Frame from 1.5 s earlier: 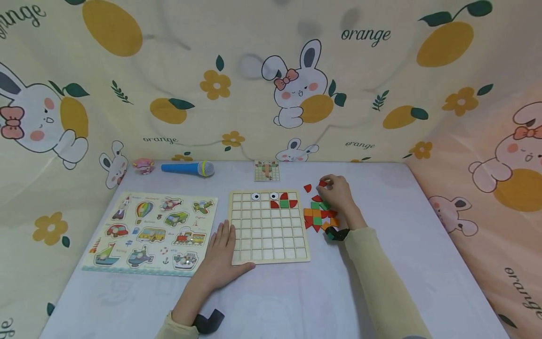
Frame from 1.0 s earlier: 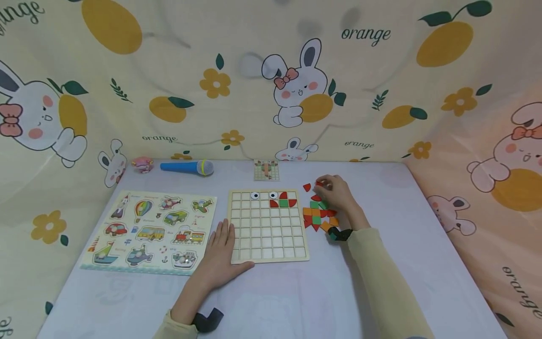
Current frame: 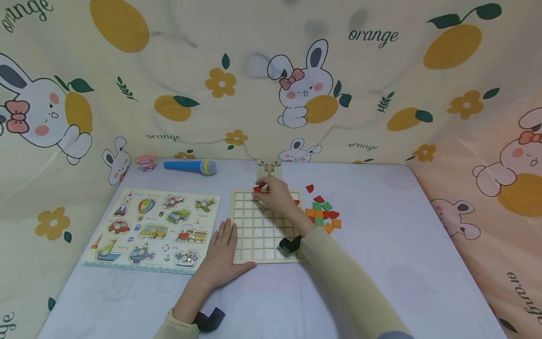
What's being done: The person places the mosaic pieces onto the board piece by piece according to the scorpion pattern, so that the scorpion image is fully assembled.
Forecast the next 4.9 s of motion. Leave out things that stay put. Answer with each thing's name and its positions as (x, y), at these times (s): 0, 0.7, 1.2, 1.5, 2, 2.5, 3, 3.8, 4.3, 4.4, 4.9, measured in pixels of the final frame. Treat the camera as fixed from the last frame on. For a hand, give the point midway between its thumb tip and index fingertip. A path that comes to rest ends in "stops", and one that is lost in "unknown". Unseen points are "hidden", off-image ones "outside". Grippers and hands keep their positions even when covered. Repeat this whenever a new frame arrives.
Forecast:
red quarter-circle mosaic piece: (257, 189) (249, 194) stops
right hand: (259, 189) (249, 197) (253, 192) (256, 196) (254, 197) (256, 194) (308, 193) (335, 208) stops

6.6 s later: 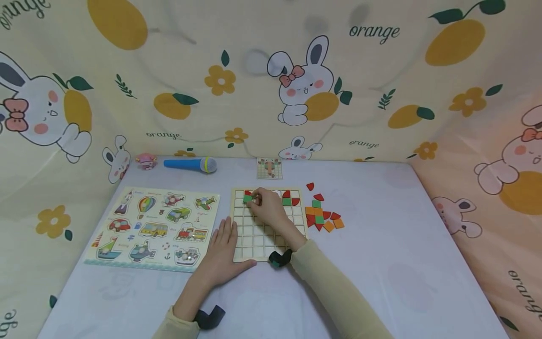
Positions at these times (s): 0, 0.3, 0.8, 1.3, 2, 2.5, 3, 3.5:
right hand: (254, 200) (256, 202) (255, 202) (254, 202) (294, 190) (326, 195) stops

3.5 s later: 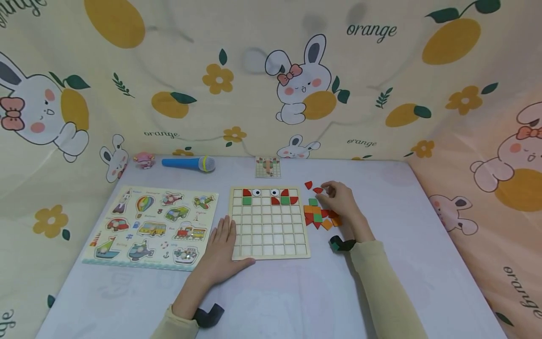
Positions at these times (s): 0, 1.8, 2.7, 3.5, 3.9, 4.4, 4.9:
red quarter-circle mosaic piece: (318, 190) (297, 188) (257, 201) stops
right hand: (324, 190) (303, 189) (263, 200) (263, 200) (256, 197) (254, 200) (285, 187)

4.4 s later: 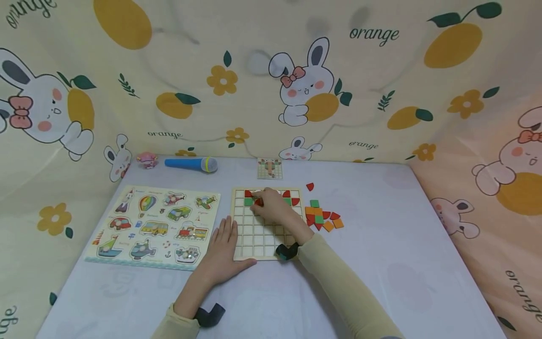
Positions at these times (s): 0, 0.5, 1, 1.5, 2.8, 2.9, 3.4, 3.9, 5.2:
red quarter-circle mosaic piece: (310, 186) (310, 186) (310, 186) (309, 186) (251, 191) (246, 193) (240, 198) stops
right hand: (256, 200) (287, 188) (317, 185) (313, 186) (256, 193) (251, 195) (244, 200) stops

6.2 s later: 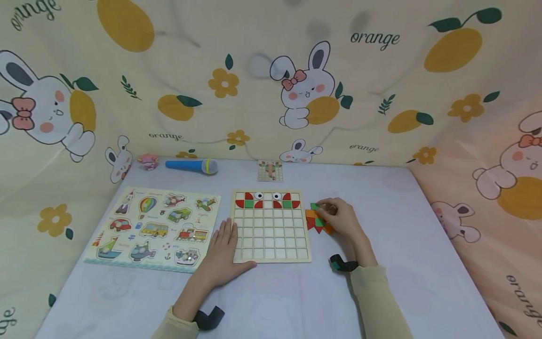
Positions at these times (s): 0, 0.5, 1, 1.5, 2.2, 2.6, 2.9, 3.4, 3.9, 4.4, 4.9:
green square mosaic piece: (314, 206) (314, 206) (315, 203) (316, 201) (265, 209) (251, 212) stops
right hand: (322, 207) (322, 204) (322, 203) (322, 203) (271, 210) (257, 214) (255, 213) (255, 213) (255, 212) (269, 207) (319, 203)

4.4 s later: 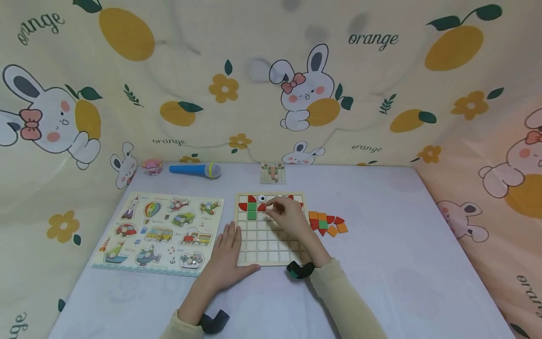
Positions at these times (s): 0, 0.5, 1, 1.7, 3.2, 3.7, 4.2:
orange square mosaic piece: (322, 217) (322, 217) (322, 217) (322, 216) (322, 214) (324, 212) (296, 215)
right hand: (271, 209) (322, 205) (324, 212) (322, 214) (323, 213) (326, 212) (297, 212)

